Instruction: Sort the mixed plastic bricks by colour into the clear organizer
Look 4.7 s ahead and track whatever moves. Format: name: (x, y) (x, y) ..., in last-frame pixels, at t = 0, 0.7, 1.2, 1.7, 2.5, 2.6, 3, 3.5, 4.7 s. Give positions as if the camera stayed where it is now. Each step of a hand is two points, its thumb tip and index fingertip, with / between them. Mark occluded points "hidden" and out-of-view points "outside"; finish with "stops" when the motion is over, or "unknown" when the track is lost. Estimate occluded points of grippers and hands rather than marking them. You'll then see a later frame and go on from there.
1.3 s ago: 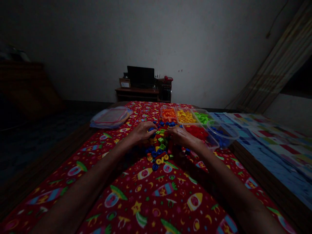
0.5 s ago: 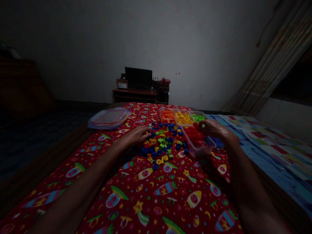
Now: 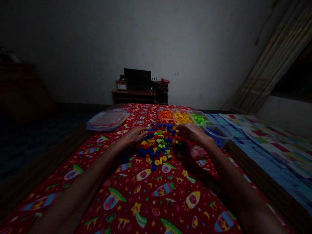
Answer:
left hand: (148, 132)/(149, 131) (149, 134)/(151, 133) (156, 137)/(159, 135) (154, 133)/(156, 126) (156, 129)/(154, 125) (156, 128)/(153, 124) (159, 127)/(157, 126) (155, 131)/(157, 131) (154, 133)/(156, 129)
right hand: (183, 132)/(180, 133) (180, 139)/(175, 139) (177, 140)/(175, 142) (168, 136)/(164, 134) (160, 136)/(159, 135) (160, 135)/(158, 132) (161, 131)/(159, 128) (192, 130)/(191, 130) (172, 139)/(168, 139)

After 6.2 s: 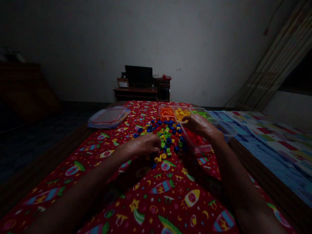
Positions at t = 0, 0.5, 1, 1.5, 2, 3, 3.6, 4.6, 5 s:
left hand: (158, 151)/(159, 151) (140, 140)/(142, 142) (146, 144)/(147, 142) (156, 136)/(155, 141) (155, 139)/(158, 137) (150, 136)/(152, 131) (147, 138)/(152, 132) (139, 132)/(143, 130) (138, 132)/(142, 129)
right hand: (184, 125)/(183, 125) (164, 153)/(165, 153) (163, 143)/(164, 144) (157, 137)/(154, 137) (190, 126)/(189, 128) (158, 142)/(153, 140) (160, 136)/(158, 135) (167, 139)/(163, 137) (184, 120)/(180, 121)

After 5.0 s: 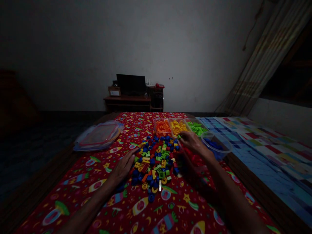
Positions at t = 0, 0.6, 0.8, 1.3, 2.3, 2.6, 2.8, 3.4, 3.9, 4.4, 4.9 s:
left hand: (135, 155)/(139, 149) (135, 156)/(138, 150) (132, 154)/(135, 148) (148, 137)/(151, 137) (155, 152)/(159, 151) (149, 150)/(153, 150) (143, 149)/(146, 146) (136, 148)/(139, 147) stops
right hand: (182, 139)/(179, 139) (190, 122)/(188, 124) (173, 130)/(172, 133) (148, 161)/(148, 153) (169, 162)/(168, 165) (166, 148)/(167, 152) (160, 154)/(159, 156) (165, 134)/(172, 139) (168, 138)/(168, 137) (172, 133)/(173, 134) (171, 143)/(171, 145)

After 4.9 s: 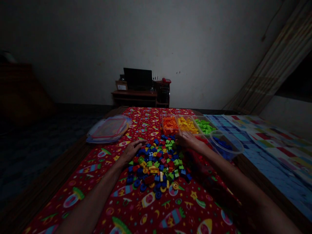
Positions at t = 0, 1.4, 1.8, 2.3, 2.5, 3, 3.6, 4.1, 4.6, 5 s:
long green brick: hidden hidden (175, 136) (187, 131) (202, 121) hidden hidden hidden hidden hidden
small green brick: hidden hidden hidden hidden hidden hidden hidden (176, 135) (191, 123) hidden
right hand: (178, 139)/(178, 141) (175, 146)/(173, 144) (179, 140)/(177, 135) (190, 134)/(192, 137) (204, 124)/(205, 126) (175, 141)/(175, 142) (171, 145)/(170, 144) (179, 139)/(179, 138) (192, 125)/(191, 125) (183, 156)/(179, 156)

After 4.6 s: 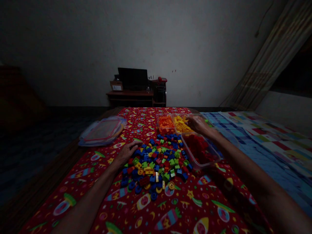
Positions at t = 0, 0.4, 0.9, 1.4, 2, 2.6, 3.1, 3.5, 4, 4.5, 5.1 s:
left hand: (141, 146)/(144, 144) (135, 149)/(138, 143) (154, 173)/(151, 150) (153, 154)/(155, 148) (154, 151)/(157, 140) (158, 150)/(160, 148) (153, 151)/(158, 150) (153, 152)/(155, 147) (152, 150)/(151, 139) (153, 145)/(149, 136) (156, 149)/(156, 141)
right hand: (187, 123)/(187, 123) (179, 155)/(175, 156) (180, 156)/(173, 151) (174, 169)/(168, 162) (169, 150)/(161, 143) (177, 141)/(172, 137) (189, 119)/(189, 115) (164, 140)/(161, 140) (158, 152)/(149, 143) (159, 150)/(156, 145) (165, 145)/(160, 142)

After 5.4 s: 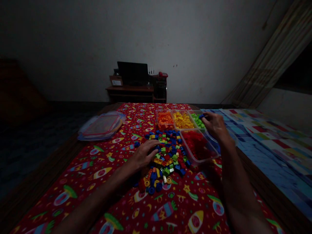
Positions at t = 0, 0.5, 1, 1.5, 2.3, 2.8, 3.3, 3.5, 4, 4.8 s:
handful of blue bricks: hidden hidden hidden hidden hidden hidden hidden (165, 136) (222, 123) hidden
left hand: (157, 150)/(161, 145) (156, 150)/(159, 147) (153, 150)/(156, 146) (152, 150)/(156, 147) (156, 149)/(157, 142) (152, 144)/(152, 142) (156, 147)/(152, 133) (152, 142)/(152, 134) (153, 154)/(156, 151) (150, 148)/(152, 145)
right hand: (202, 119)/(199, 118) (200, 123)/(197, 122) (173, 149)/(171, 148) (166, 146)/(162, 144) (162, 150)/(157, 146) (165, 147)/(158, 138) (157, 154)/(148, 143) (166, 141)/(160, 134) (220, 123)/(220, 120) (162, 155)/(157, 151)

